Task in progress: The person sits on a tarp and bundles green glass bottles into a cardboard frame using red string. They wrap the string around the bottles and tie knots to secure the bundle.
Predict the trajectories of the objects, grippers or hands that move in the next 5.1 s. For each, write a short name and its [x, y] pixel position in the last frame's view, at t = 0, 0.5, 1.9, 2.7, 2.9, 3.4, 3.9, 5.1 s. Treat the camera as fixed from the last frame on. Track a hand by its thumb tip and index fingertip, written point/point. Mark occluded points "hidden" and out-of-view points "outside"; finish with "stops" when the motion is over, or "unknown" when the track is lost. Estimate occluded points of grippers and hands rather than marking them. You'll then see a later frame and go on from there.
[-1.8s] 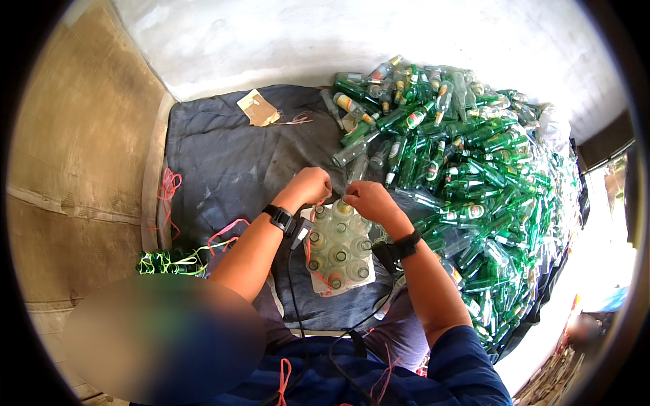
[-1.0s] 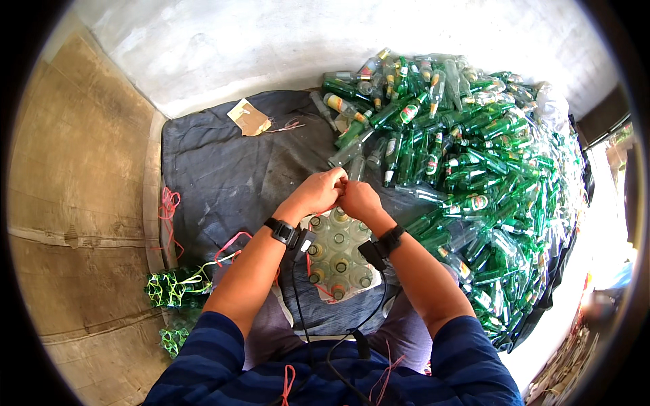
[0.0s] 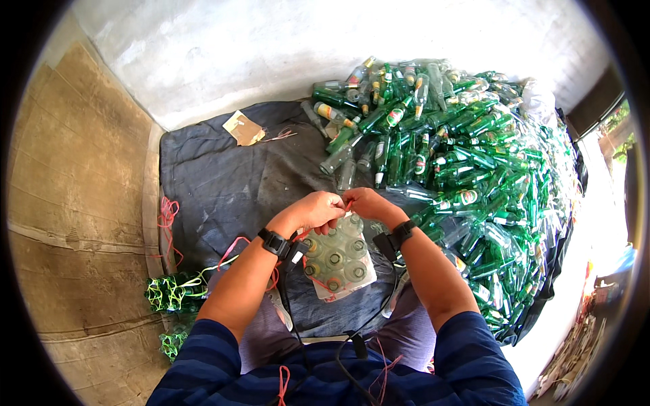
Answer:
red string: [335, 215] [354, 230] [366, 257] [365, 261] [364, 263] [364, 258] [359, 259] [369, 268]
left hand: [344, 212]/[343, 215] [358, 245]/[363, 237] [343, 287]/[344, 273] [362, 274]/[360, 253] [363, 272]/[361, 252] [360, 271]/[357, 251] [354, 277]/[349, 258] [343, 282]/[338, 269]
right hand: [348, 207]/[345, 207] [359, 211]/[356, 209] [369, 256]/[364, 256] [368, 270]/[365, 270] [367, 271]/[363, 273] [360, 268]/[355, 265] [357, 267]/[353, 266] [360, 281]/[363, 281]

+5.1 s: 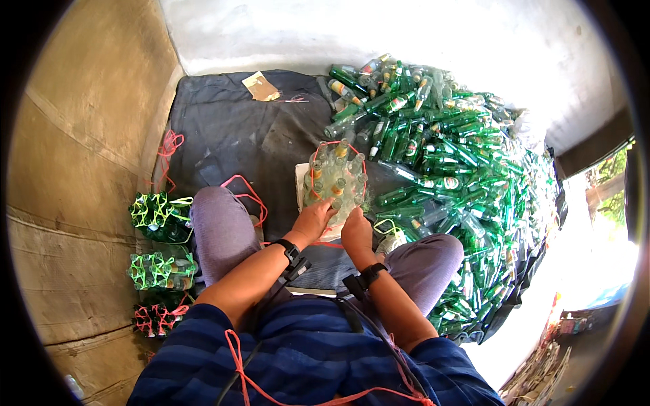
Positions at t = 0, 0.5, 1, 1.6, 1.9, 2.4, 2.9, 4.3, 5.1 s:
red string: [362, 203] [350, 207] [335, 200] [333, 202] [338, 201] [345, 202] [351, 207] [344, 210] [340, 207]
right hand: [351, 215]/[353, 217] [342, 223]/[346, 221] [335, 214]/[339, 213] [334, 205]/[339, 202] [336, 197]/[340, 193] [346, 193]/[351, 191] [350, 211]/[350, 214] [338, 209]/[342, 220] [343, 219]/[345, 221]

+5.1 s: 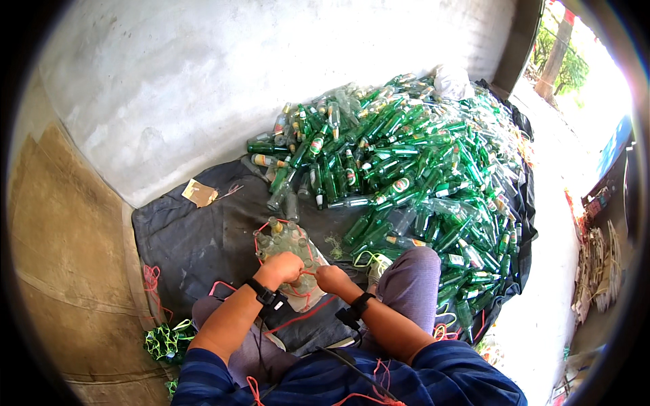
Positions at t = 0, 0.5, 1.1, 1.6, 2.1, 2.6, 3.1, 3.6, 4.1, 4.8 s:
red string: [307, 272] [299, 274] [297, 273] [298, 268] [302, 261] [305, 258] [300, 262] [299, 263] [297, 268] [301, 273]
left hand: [294, 279]/[297, 273] [288, 274]/[291, 270] [278, 268]/[278, 267] [285, 261]/[282, 257] [288, 249]/[290, 248] [293, 247]/[294, 246] [288, 247]/[291, 246] [289, 249]/[291, 247] [287, 253]/[290, 250] [302, 282]/[288, 249]
right hand: [317, 279]/[320, 279] [310, 280]/[311, 279] stops

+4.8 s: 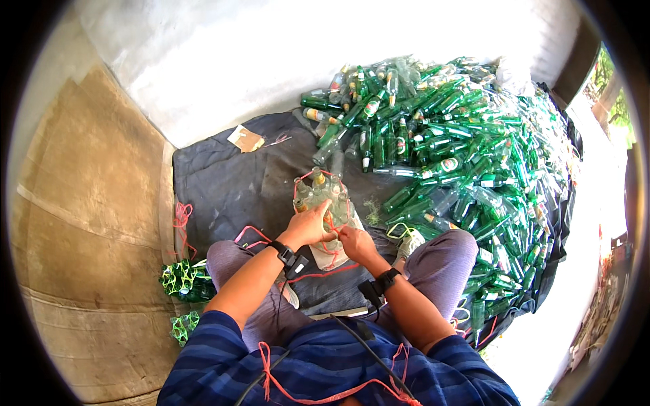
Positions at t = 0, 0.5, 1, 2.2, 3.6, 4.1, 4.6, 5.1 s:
bundle of clear glass bottles: [322, 207] [322, 208] [323, 206] [325, 209] [334, 211] stops
left hand: [334, 238]/[327, 202] [331, 237]/[327, 205] [333, 234]/[329, 205] [308, 216]/[295, 211] [330, 234]/[328, 229] [330, 232]/[329, 231] stops
right hand: [341, 235]/[342, 237] [346, 239]/[345, 239] [346, 214]/[351, 219] [351, 213]/[348, 214] [333, 239]/[331, 238] [338, 238]/[337, 236] stops

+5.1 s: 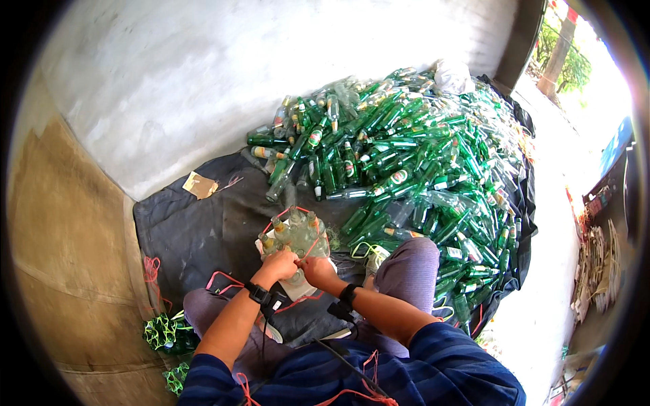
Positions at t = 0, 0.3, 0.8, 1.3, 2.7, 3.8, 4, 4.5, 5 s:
red string: [301, 261] [302, 259] [302, 259] [300, 257] [288, 259] [286, 256] [287, 256] [287, 259] [294, 259]
left hand: [293, 266]/[297, 266] [289, 265]/[291, 265] [289, 260]/[288, 260] [284, 260]/[287, 260] [278, 247]/[277, 246] [280, 237]/[282, 238] [281, 239]/[283, 239] [276, 241]/[278, 240] [293, 266]/[276, 239]
right hand: [302, 266]/[305, 267] [305, 266]/[308, 266] [307, 269]/[310, 268] [306, 265]/[309, 265] [294, 264]/[294, 272] [293, 270]/[293, 272] [293, 270]/[294, 272] [301, 270]/[301, 271] [303, 262]/[303, 262]

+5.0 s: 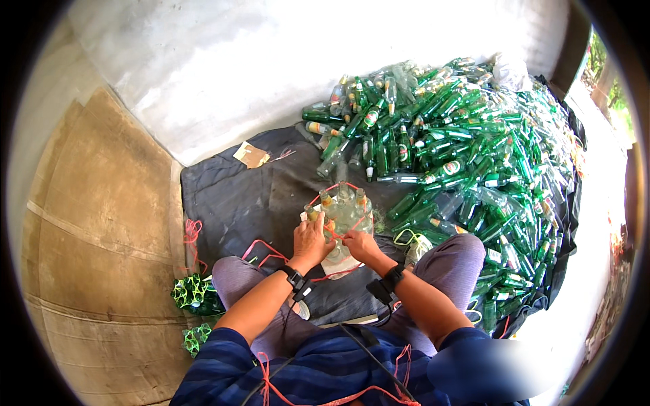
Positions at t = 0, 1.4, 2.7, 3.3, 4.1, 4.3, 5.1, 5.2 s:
red string: [336, 235] [340, 227] [344, 231] [346, 226] [326, 228] [329, 228] [318, 229] [317, 228]
left hand: [334, 243]/[321, 213] [337, 234]/[335, 232] [337, 236]/[335, 232] [333, 245]/[331, 230] [332, 238]/[309, 223] [332, 223]/[318, 214] [310, 233]/[298, 220] [309, 233]/[301, 226]
right hand: [345, 240]/[345, 240] [345, 219]/[351, 219] [354, 228]/[356, 227] [354, 226]/[360, 225] [349, 226]/[359, 205] [346, 230]/[356, 210] [342, 243]/[352, 225] [341, 244]/[351, 226]

